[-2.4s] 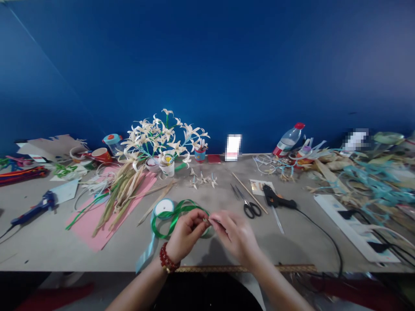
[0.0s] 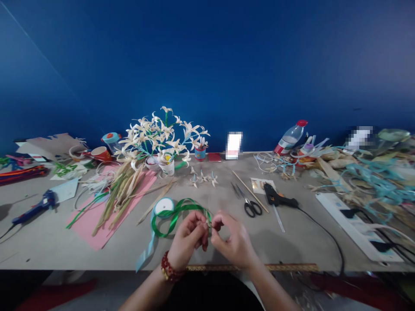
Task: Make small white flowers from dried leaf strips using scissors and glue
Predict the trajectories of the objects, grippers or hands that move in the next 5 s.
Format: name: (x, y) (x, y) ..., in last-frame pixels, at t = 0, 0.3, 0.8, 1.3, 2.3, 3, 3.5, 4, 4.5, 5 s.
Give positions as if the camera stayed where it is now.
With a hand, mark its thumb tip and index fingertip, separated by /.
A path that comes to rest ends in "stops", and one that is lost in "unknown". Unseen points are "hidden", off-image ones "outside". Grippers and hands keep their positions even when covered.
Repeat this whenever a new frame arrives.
thin dried leaf strip: (209, 224) (211, 226) (211, 228) (217, 230) (209, 236) (208, 226) (209, 224) (210, 231) (208, 238) (213, 226)
left hand: (208, 222)/(205, 225) (209, 221)/(205, 224) (206, 219)/(203, 220) (204, 229)/(204, 220) (208, 232)/(209, 239) (205, 228)/(209, 234) (203, 229)/(208, 234) (201, 235)/(207, 242) (192, 233)/(198, 243) (203, 233)/(210, 221)
right hand: (216, 230)/(215, 232) (215, 230)/(217, 238) (226, 232)/(227, 234) (236, 215)/(238, 219) (214, 238)/(211, 239) (214, 230)/(209, 229) (214, 228)/(211, 225) (214, 237)/(221, 247) (216, 238)/(227, 251) (221, 226)/(230, 238)

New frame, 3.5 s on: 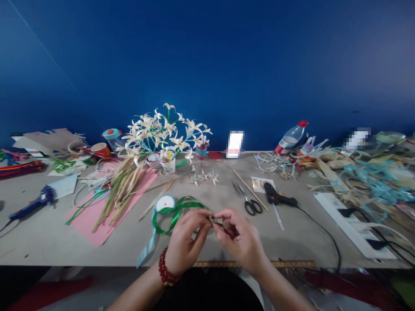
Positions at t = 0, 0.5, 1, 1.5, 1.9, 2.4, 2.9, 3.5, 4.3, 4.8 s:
thin dried leaf strip: (213, 220) (214, 227) (212, 234) (216, 222) (220, 224) (219, 224) (217, 219) (211, 216) (210, 218) (206, 223)
left hand: (206, 226)/(211, 230) (205, 232)/(211, 238) (197, 229)/(202, 239) (206, 229)/(213, 217) (212, 224)/(218, 225) (213, 225)/(218, 224) (208, 216)/(212, 211) (205, 212)/(207, 209) (208, 218)/(213, 217) (205, 211)/(205, 215)
right hand: (217, 225)/(214, 221) (218, 233)/(225, 243) (220, 234)/(231, 247) (224, 223)/(233, 235) (221, 224)/(228, 234) (223, 222)/(230, 234) (224, 218)/(222, 226) (218, 221)/(213, 222) (214, 223)/(211, 225) (207, 231)/(210, 242)

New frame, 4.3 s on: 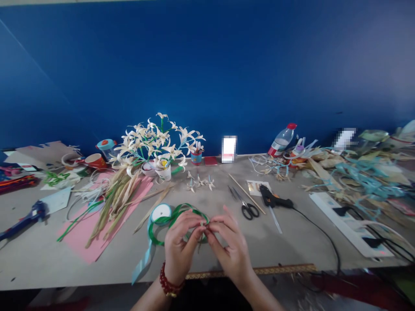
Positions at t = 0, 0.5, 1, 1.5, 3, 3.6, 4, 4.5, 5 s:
thin dried leaf strip: (205, 225) (202, 231) (187, 229) (194, 230) (203, 222) (202, 226) (204, 227) stops
left hand: (203, 226)/(208, 224) (200, 219)/(201, 223) (185, 212)/(187, 220) (194, 222)/(197, 224) (203, 214)/(203, 216) (203, 215)/(202, 210) (202, 218)/(202, 214) (200, 220)/(203, 220) (201, 219)/(204, 220)
right hand: (209, 230)/(206, 232) (203, 240)/(206, 251) (236, 215)/(235, 219) (233, 198)/(235, 192) (210, 224)/(212, 228) (212, 227)/(209, 231) (213, 230)/(210, 234) (212, 233)/(210, 238) (213, 233)/(211, 239)

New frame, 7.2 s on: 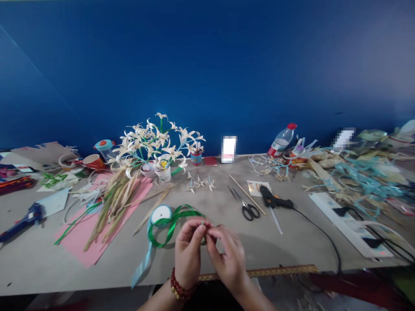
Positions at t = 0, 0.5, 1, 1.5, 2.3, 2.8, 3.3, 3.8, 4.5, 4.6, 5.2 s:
thin dried leaf strip: (206, 228) (205, 230) (206, 230) (206, 229) (207, 226) (209, 227) (210, 225) (212, 225) (212, 226) (212, 225) (216, 223)
left hand: (203, 225)/(204, 225) (203, 222)/(204, 223) (204, 223)/(205, 223) (204, 227)/(206, 226) (206, 228)/(209, 230) (208, 229)/(210, 234) (211, 229)/(212, 232) (210, 232)/(215, 234) (211, 232)/(217, 233) (211, 232)/(217, 232) (212, 231)/(219, 229)
right hand: (210, 237)/(206, 235) (211, 236)/(207, 238) (211, 234)/(210, 238) (211, 235)/(210, 240) (211, 235)/(210, 236) (211, 230)/(211, 228) (213, 225)/(214, 227) (215, 225)/(214, 227) (215, 226)/(215, 229) (215, 224)/(215, 228) (218, 221)/(218, 223)

